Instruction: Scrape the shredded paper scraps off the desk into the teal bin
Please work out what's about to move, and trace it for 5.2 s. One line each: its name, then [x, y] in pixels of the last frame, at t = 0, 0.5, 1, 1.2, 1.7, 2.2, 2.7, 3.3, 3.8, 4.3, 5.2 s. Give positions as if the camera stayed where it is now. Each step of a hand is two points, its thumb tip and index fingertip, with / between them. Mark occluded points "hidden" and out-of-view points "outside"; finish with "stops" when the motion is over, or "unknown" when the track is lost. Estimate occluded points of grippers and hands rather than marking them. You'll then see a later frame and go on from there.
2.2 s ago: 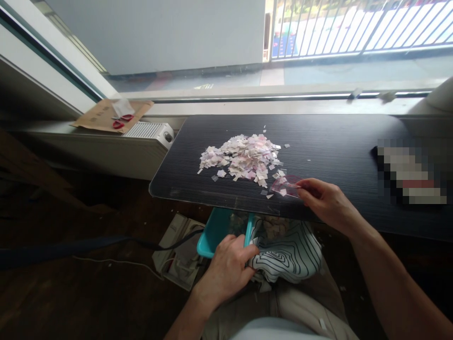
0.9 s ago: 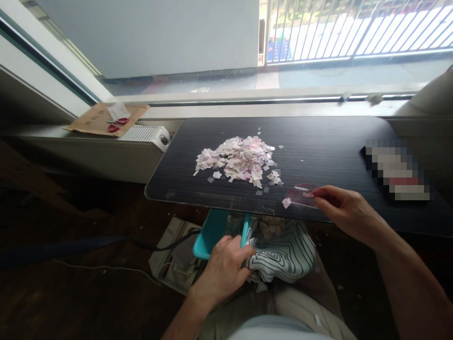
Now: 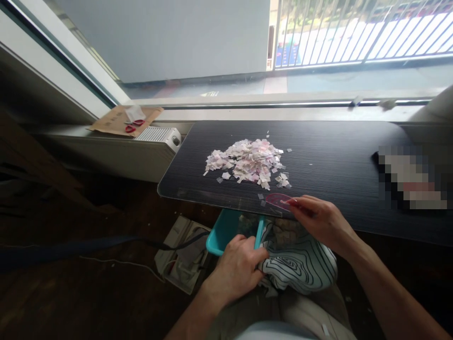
pink transparent protractor: [280, 201] [265, 209] [263, 204] [258, 211] [296, 183] [303, 182] [291, 190] [285, 191] [291, 194] [304, 210] [311, 179]
teal plastic bin: [235, 233] [241, 233] [241, 233] [239, 233] [229, 234] [229, 233] [230, 234] [229, 233] [228, 235] [232, 234] [245, 241]
black-and-white striped bag: [299, 263] [304, 268] [303, 269] [300, 269] [291, 257] [290, 257] [290, 258] [289, 258] [289, 258] [293, 259] [311, 273]
left hand: [261, 267]/[262, 266] [268, 269]/[268, 264] [268, 269]/[267, 264] [267, 269]/[266, 263] [257, 263]/[258, 263] [254, 262]/[257, 262] [253, 262]/[257, 262] [253, 263]/[257, 262] [254, 263]/[256, 261] [257, 264]/[261, 262] [273, 274]/[275, 272]
right hand: [293, 206]/[287, 205] [280, 214]/[272, 215] [277, 210]/[269, 209] [272, 215]/[265, 216] [305, 192]/[301, 188] [314, 190]/[309, 187] [300, 197]/[295, 194] [297, 199]/[291, 196] [301, 201]/[297, 200] [317, 215]/[311, 213] [322, 190]/[317, 184]

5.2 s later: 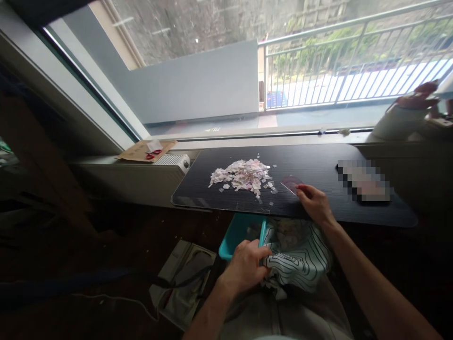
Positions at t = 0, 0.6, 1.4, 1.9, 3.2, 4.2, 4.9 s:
pink transparent protractor: [291, 184] [283, 186] [271, 194] [268, 195] [280, 197] [270, 203] [276, 207]
left hand: [267, 265]/[269, 263] [267, 278]/[268, 272] [272, 266]/[269, 258] [271, 265]/[269, 258] [274, 269]/[272, 261] stops
right hand: [298, 191]/[297, 188] [289, 192]/[287, 189] [278, 199]/[276, 195] [276, 200]/[274, 197] [288, 201]/[286, 199] [280, 205]/[275, 204] [285, 215]/[281, 211]

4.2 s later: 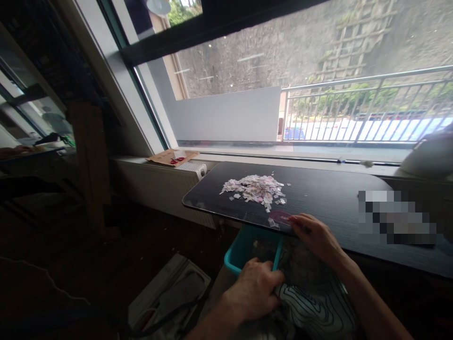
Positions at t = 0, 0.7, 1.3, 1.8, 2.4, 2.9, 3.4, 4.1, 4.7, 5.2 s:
pink transparent protractor: [282, 219] [288, 224] [279, 223] [283, 207] [277, 206] [277, 204] [254, 218] [278, 209] [280, 210] [283, 207]
teal plastic bin: [253, 252] [254, 253] [251, 251] [232, 249] stops
black-and-white striped bag: [316, 298] [315, 303] [312, 298] [290, 281] [292, 285] stops
left hand: [280, 302]/[278, 289] [282, 301]/[280, 288] [279, 298]/[277, 284] [254, 285]/[255, 281] [256, 291]/[257, 284] [259, 294]/[261, 284] [258, 295]/[261, 281] [257, 292]/[260, 283] stops
right hand: [292, 223]/[286, 222] [297, 233]/[294, 230] [289, 230]/[285, 230] [292, 213]/[288, 210] [289, 212]/[282, 211] [288, 212]/[282, 210] [265, 219]/[264, 225] [287, 213]/[284, 212] [290, 216]/[286, 214] [292, 214]/[291, 215]

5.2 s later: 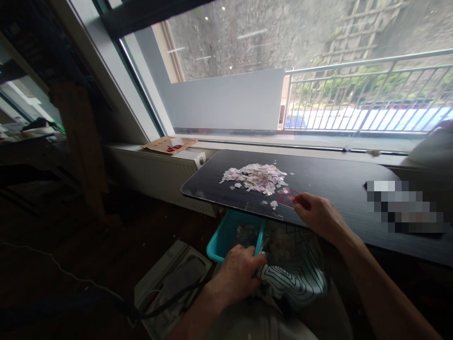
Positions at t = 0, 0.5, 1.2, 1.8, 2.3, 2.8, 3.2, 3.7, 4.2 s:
pink transparent protractor: [287, 196] [291, 202] [272, 206] [291, 205] [298, 199] [288, 201] [296, 210] [292, 197] [302, 180]
teal plastic bin: [236, 239] [237, 239] [246, 238] [239, 239] [237, 238] [233, 238] [232, 239] [233, 239] [236, 239]
black-and-white striped bag: [294, 272] [294, 273] [307, 280] [298, 277] [296, 273] [290, 272] [288, 272] [290, 274] [295, 274]
left hand: [258, 278]/[263, 269] [260, 278]/[262, 270] [270, 281]/[273, 270] [264, 278]/[264, 270] [258, 275]/[261, 271] [253, 271]/[257, 269] [251, 270]/[256, 268] [252, 277]/[255, 274] [263, 281]/[256, 279]
right hand: [297, 204]/[294, 205] [301, 207]/[299, 208] [283, 210]/[280, 211] [303, 211]/[299, 211] [309, 208]/[305, 210] [299, 207]/[294, 208] [307, 216]/[303, 219] [301, 204]/[297, 203] [308, 189]/[304, 191]

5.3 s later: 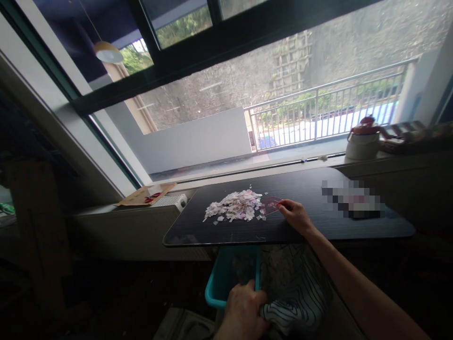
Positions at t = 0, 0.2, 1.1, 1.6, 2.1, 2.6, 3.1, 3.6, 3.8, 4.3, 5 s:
pink transparent protractor: [270, 206] [270, 209] [265, 212] [266, 211] [268, 214] [270, 218] [269, 220] [268, 222] [271, 224] [267, 211] [269, 215]
black-and-white striped bag: [294, 299] [295, 299] [293, 294] [286, 295] [295, 302] stops
left hand: [268, 317]/[263, 314] [267, 316]/[263, 313] [267, 319]/[264, 313] [258, 320]/[265, 311] [280, 329]/[277, 322] [276, 321]/[274, 318] [279, 325]/[274, 320] [277, 329]/[274, 321] [277, 326]/[274, 319] [278, 330]/[274, 320] [285, 331]/[278, 324]
right hand: [278, 205]/[276, 207] [278, 207]/[275, 208] [274, 212]/[271, 213] [275, 211]/[272, 212] [276, 212]/[274, 213] [278, 212]/[277, 215] [278, 214]/[277, 217] [277, 215]/[275, 220] [277, 216]/[277, 222] [276, 209]/[274, 211] [277, 211]/[275, 215]

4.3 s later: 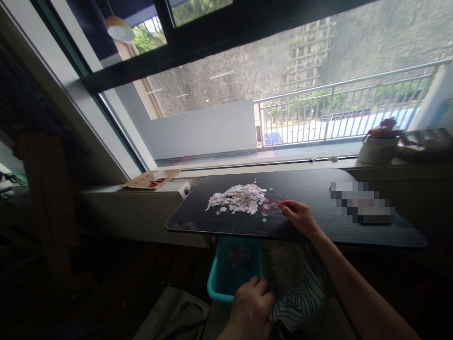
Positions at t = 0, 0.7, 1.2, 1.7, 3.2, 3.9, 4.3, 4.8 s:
pink transparent protractor: [271, 207] [272, 210] [267, 215] [265, 214] [271, 204] [264, 216] [265, 217] [262, 224]
teal plastic bin: [236, 269] [240, 269] [242, 270] stops
left hand: [271, 320]/[268, 311] [278, 322]/[272, 315] [277, 327]/[273, 316] [286, 335]/[277, 322] [285, 327]/[277, 321] stops
right hand: [281, 206]/[278, 207] [282, 208]/[279, 211] [278, 211]/[276, 215] [275, 212]/[276, 217] [280, 207]/[278, 208] [275, 215]/[274, 218] [275, 215]/[274, 219] [272, 221]/[271, 225]

